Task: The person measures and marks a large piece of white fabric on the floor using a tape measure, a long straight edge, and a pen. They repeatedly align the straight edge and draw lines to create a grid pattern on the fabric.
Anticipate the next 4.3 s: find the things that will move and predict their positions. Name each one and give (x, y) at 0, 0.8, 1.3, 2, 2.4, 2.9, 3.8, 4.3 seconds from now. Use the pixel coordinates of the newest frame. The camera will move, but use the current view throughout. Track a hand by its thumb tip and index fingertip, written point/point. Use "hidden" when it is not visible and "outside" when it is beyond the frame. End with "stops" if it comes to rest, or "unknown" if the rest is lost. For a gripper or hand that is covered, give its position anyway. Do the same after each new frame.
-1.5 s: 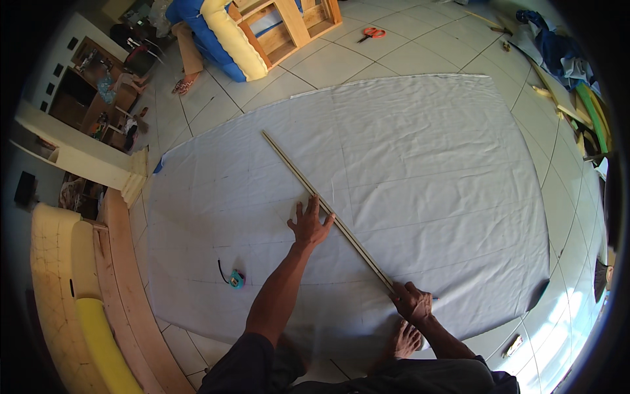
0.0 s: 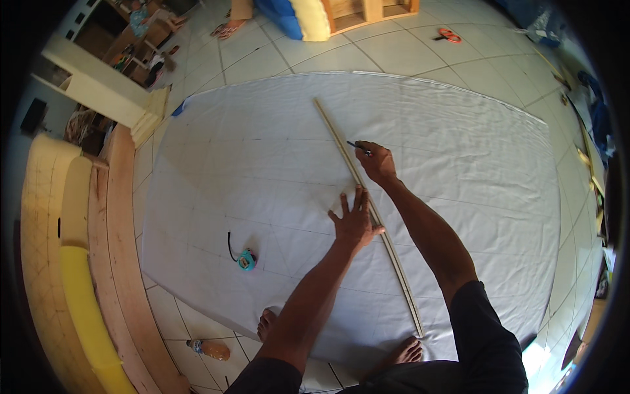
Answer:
long metal straight edge: (374, 214) (374, 218) (359, 204) (356, 183) (367, 174) (362, 184) (365, 187) (364, 188)
dark blue pen: (359, 148) (444, 305) (461, 274) (421, 271) (417, 162) (411, 151) stops
left hand: (382, 230)/(363, 191) (364, 224)/(368, 197) (361, 210)/(358, 201) (358, 186)/(356, 176) (356, 191)/(359, 177) (359, 194)/(362, 180) (365, 197)/(369, 182) (361, 195)/(367, 186)
right hand: (358, 149)/(358, 142) (444, 304)/(444, 300) (454, 294)/(462, 277) (419, 276)/(423, 266) (415, 163)/(415, 159) (411, 151)/(410, 149) (407, 144)/(407, 147) (407, 147)/(408, 150)

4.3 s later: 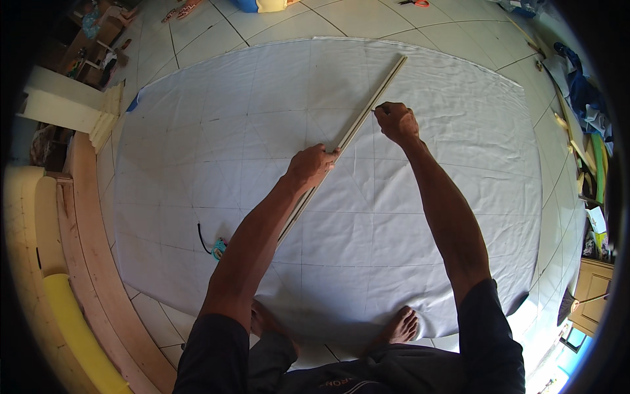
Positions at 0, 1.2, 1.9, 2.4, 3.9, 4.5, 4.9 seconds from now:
long metal straight edge: (335, 158) (295, 210) (302, 221) (302, 222) (308, 233) (275, 250) (266, 310)
dark blue pen: (380, 109) (360, 267) (363, 292) (365, 292) (375, 300) (383, 285) (365, 297)
left hand: (332, 165)/(337, 155) (297, 198)/(277, 188) (315, 225)/(293, 210) (313, 225)/(293, 209) (310, 224)/(294, 213) (278, 248)/(268, 239) (258, 309)/(251, 298)
right hand: (377, 110)/(378, 113) (350, 295)/(355, 282) (359, 325)/(359, 310) (362, 325)/(360, 310) (372, 330)/(373, 323) (378, 318)/(378, 310) (374, 326)/(368, 317)

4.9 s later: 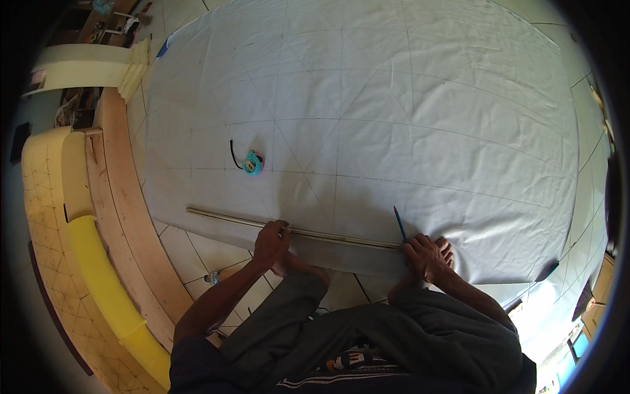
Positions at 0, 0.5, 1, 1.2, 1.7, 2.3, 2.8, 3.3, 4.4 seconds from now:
dark blue pen: (401, 225) (407, 226) (413, 224) (415, 224) (414, 251) (409, 253) (412, 228) (412, 228) (390, 233)
left hand: (287, 232)/(281, 221) (265, 228)/(241, 217) (269, 228)/(243, 217) (270, 228)/(246, 220) (267, 228)/(246, 220) (267, 228)/(245, 219) (267, 228)/(244, 220) (267, 227)/(244, 219) (254, 218)/(239, 221)

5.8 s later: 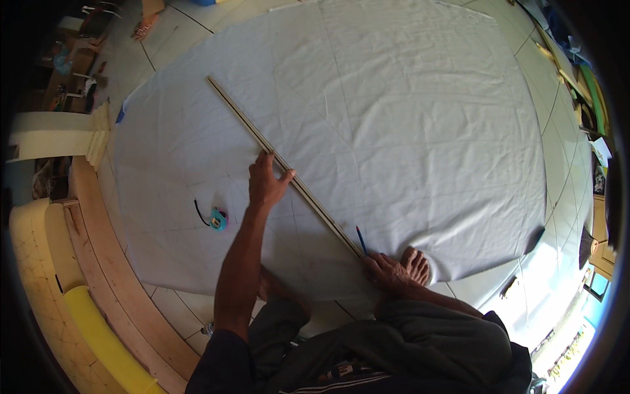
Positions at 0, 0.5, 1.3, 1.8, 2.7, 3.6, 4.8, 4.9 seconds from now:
long metal straight edge: (287, 170) (290, 175) (291, 177) (289, 180) (316, 198) (325, 208) (330, 199) (331, 198)
dark blue pen: (362, 242) (370, 238) (306, 174) (391, 225) (370, 163) (369, 158) (325, 262) (326, 261)
left hand: (288, 173)/(271, 152) (298, 187)/(273, 152) (298, 187)/(273, 154) (288, 196)/(287, 171) (316, 214)/(309, 200) (329, 218)/(326, 198) (326, 219)/(329, 205) (326, 219)/(329, 204)
right hand: (367, 272)/(364, 257) (366, 276)/(368, 254) (313, 184)/(311, 175) (401, 249)/(397, 234) (373, 169)/(373, 161) (370, 162)/(370, 159) (331, 271)/(331, 263) (324, 295)/(324, 288)

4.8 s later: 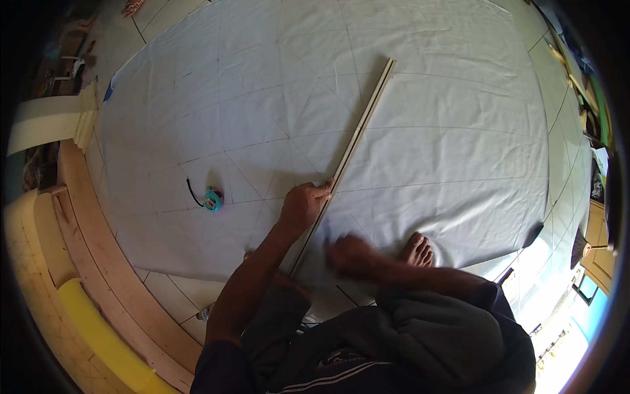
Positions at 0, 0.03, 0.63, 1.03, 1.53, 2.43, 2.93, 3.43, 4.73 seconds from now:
long metal straight edge: (339, 175) (339, 175) (334, 117) (432, 61) (534, 156) (536, 190) stops
dark blue pen: (328, 242) (329, 241) hidden hidden hidden hidden (444, 149) (509, 190) (409, 244)
teal tape measure: (213, 200) (213, 200) (213, 200) (213, 200) (223, 212) (217, 209) (184, 195) (207, 217) (388, 264)
large white fabric sheet: (323, 133) (323, 133) (323, 133) (323, 133) (323, 133) (294, 125) (284, 119) (338, 126) (374, 181)
left hand: (330, 196)/(333, 181) (330, 196)/(333, 180) (319, 110)/(303, 95) (268, 125)/(259, 110) (235, 219)/(220, 202) (227, 195)/(211, 202) (193, 183)/(176, 190) (217, 205)/(198, 208) (396, 262)/(386, 237)
right hand: (335, 252)/(335, 243) (326, 277)/(326, 269) (359, 205)/(362, 191) (429, 174)/(432, 168) (503, 219)/(514, 219) (426, 170)/(442, 149) (419, 171)/(433, 150) (486, 194)/(500, 183) (394, 256)/(391, 255)

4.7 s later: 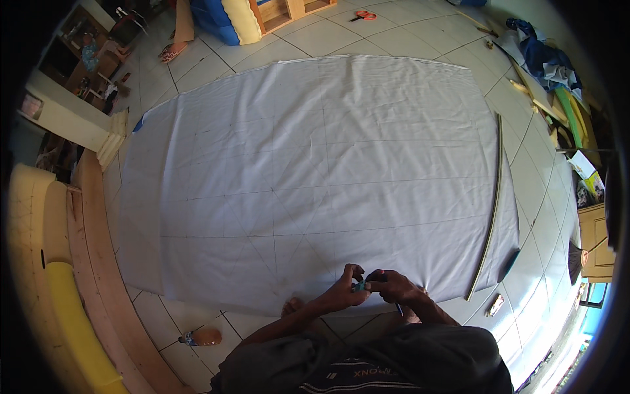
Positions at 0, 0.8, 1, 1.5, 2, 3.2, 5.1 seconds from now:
dark blue pen: (381, 275) (437, 260) (437, 267) (419, 270) (412, 270) (413, 280) (414, 260)
teal tape measure: (359, 287) (286, 282) (285, 281) (273, 281) (267, 280) (255, 281) (256, 173)
left hand: (370, 291)/(360, 270) (300, 283)/(285, 287) (297, 282)/(283, 284) (283, 282)/(269, 283) (275, 281)/(263, 284) (263, 280)/(251, 282) (266, 177)/(255, 175)
right hand: (367, 284)/(366, 288) (427, 265)/(431, 267) (425, 271)/(430, 272) (409, 272)/(417, 274) (400, 273)/(409, 274) (417, 281)/(416, 279) (419, 268)/(417, 262)

